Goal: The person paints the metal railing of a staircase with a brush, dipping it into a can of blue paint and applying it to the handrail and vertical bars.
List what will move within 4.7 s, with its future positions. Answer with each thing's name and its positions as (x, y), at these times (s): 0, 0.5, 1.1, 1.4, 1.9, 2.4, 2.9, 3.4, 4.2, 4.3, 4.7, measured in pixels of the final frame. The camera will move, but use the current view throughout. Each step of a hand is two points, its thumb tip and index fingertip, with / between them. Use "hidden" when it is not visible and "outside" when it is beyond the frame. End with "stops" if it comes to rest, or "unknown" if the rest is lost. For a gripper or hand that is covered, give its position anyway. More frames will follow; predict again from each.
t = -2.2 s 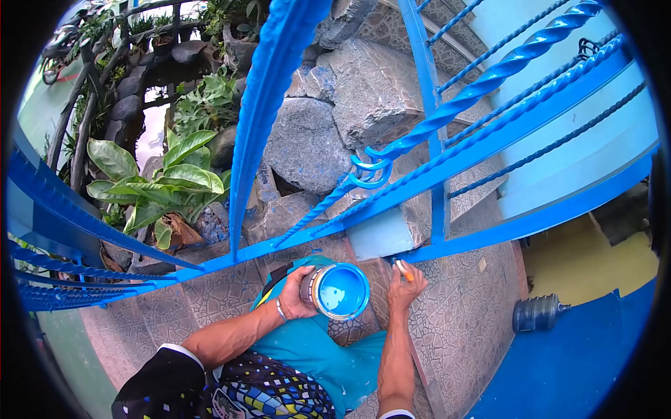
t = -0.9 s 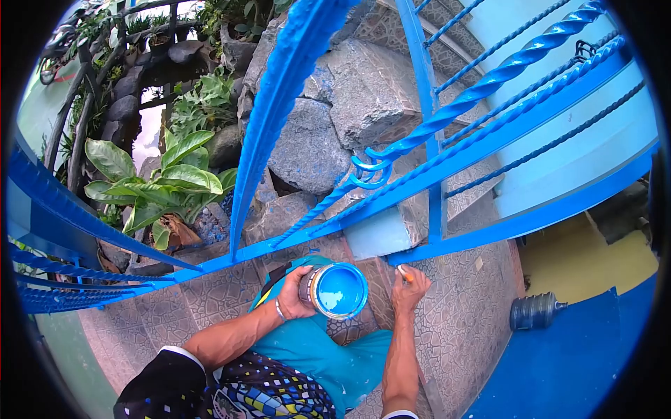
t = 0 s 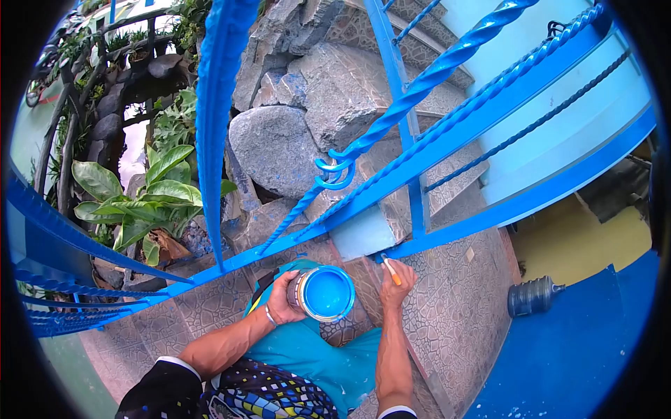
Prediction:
paintbrush with orange-tipped white handle: (389, 268) (419, 261) (433, 264) (395, 275) (460, 254) (419, 255) (404, 273) (420, 292) (423, 305) (419, 306) (424, 303)
right hand: (385, 267)/(389, 261) (413, 258)/(420, 253) (425, 264)/(425, 256) (393, 273)/(391, 265) (458, 246)/(459, 237) (414, 250)/(420, 243) (407, 268)/(412, 259) (422, 288)/(424, 275) (422, 299)/(423, 293) (418, 300)/(420, 296) (429, 298)/(430, 292)

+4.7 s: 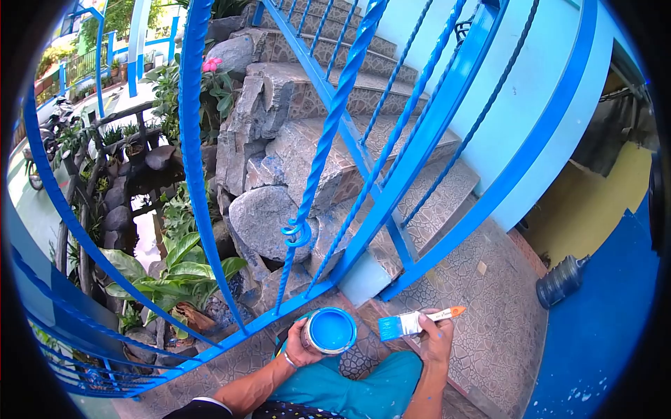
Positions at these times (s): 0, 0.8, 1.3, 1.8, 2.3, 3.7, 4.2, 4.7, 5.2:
paintbrush with orange-tipped white handle: (418, 322) (372, 312) (370, 312) (375, 313) (368, 313) (383, 318) (392, 321) (412, 321) (435, 287)
right hand: (420, 316)/(422, 311) (361, 317)/(364, 307) (359, 319)/(362, 309) (366, 319)/(368, 308) (356, 321)/(361, 310) (380, 317)/(384, 310) (391, 319)/(396, 311) (419, 320)/(419, 314) (428, 292)/(438, 283)

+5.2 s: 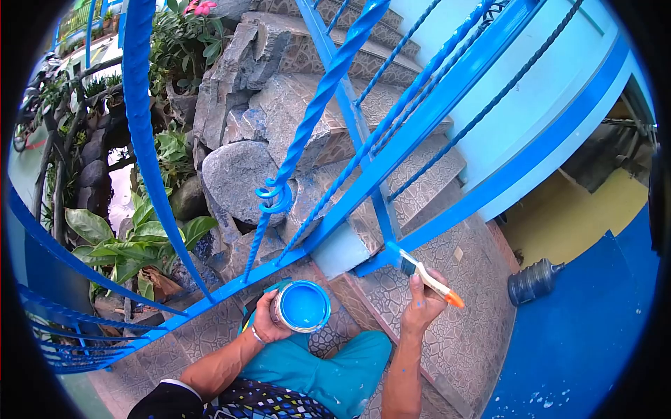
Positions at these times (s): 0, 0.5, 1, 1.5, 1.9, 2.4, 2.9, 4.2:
paintbrush with orange-tipped white handle: (421, 272) (373, 242) (377, 241) (369, 238) (376, 269) (380, 261) (370, 255) (419, 237)
right hand: (413, 277)/(425, 269) (372, 250)/(367, 243) (378, 246)/(377, 245) (371, 244)/(372, 244) (377, 268)/(379, 268) (380, 268)/(382, 268) (372, 262)/(369, 259) (411, 235)/(418, 229)

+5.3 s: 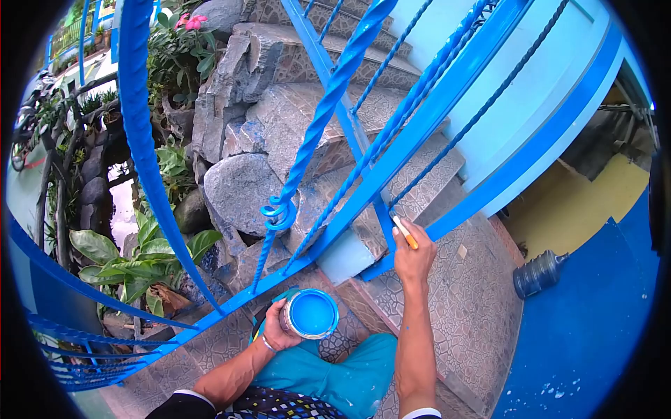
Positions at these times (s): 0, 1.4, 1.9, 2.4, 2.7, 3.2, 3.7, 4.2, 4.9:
paintbrush with orange-tipped white handle: (404, 230) (416, 248) (409, 209) (406, 208) (412, 203) (405, 208) (414, 201) (417, 209) (406, 221)
right hand: (400, 229)/(406, 219) (407, 246)/(413, 239) (404, 212)/(412, 210) (403, 214)/(408, 214) (407, 210)/(413, 211) (406, 213)/(409, 215) (408, 210)/(411, 213) (409, 208)/(416, 212) (402, 225)/(406, 218)

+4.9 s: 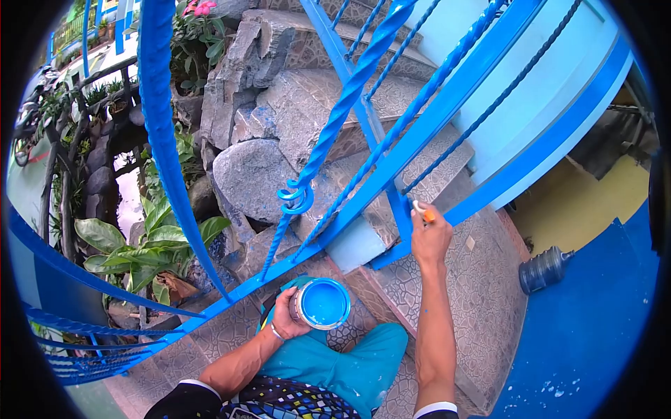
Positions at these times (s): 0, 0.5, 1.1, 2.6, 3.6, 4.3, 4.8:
paintbrush with orange-tipped white handle: (419, 209) (418, 222) (410, 222) (416, 183) (418, 196) (418, 237) (405, 286)
right hand: (416, 213)/(420, 206) (412, 221)/(416, 212) (406, 222)/(410, 211) (411, 184)/(417, 180) (413, 202)/(418, 193) (413, 236)/(417, 228) (401, 289)/(409, 282)

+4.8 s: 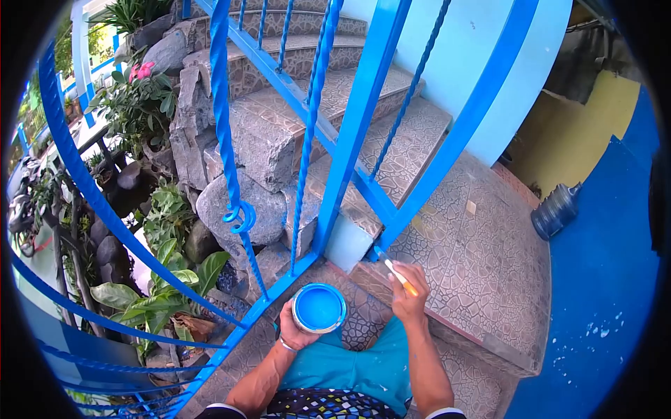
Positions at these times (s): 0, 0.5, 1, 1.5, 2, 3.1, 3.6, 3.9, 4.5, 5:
open can of blue paint: (319, 308) (323, 309) (325, 308) (317, 307) (313, 307) (354, 294) (559, 167) (601, 114) (593, 68) (579, 37)
paintbrush with orange-tipped white handle: (394, 271) (421, 296) (417, 312) (415, 334) (410, 333) (470, 342) (575, 327) (604, 246) (614, 135) (568, 37)
left hand: (289, 298)/(315, 290) (294, 298)/(315, 292) (295, 298)/(314, 294) (291, 295)/(324, 292) (296, 294)/(332, 293) (357, 272)/(387, 270) (534, 151)/(555, 162) (574, 98)/(592, 115) (565, 46)/(580, 57) (560, 22)/(563, 31)
right hand: (391, 275)/(396, 266) (429, 299)/(425, 296) (424, 309)/(418, 307) (419, 332)/(418, 329) (414, 331)/(412, 327) (475, 341)/(471, 339) (579, 319)/(572, 322) (606, 242)/(602, 244) (615, 132)/(611, 134) (569, 36)/(564, 36)

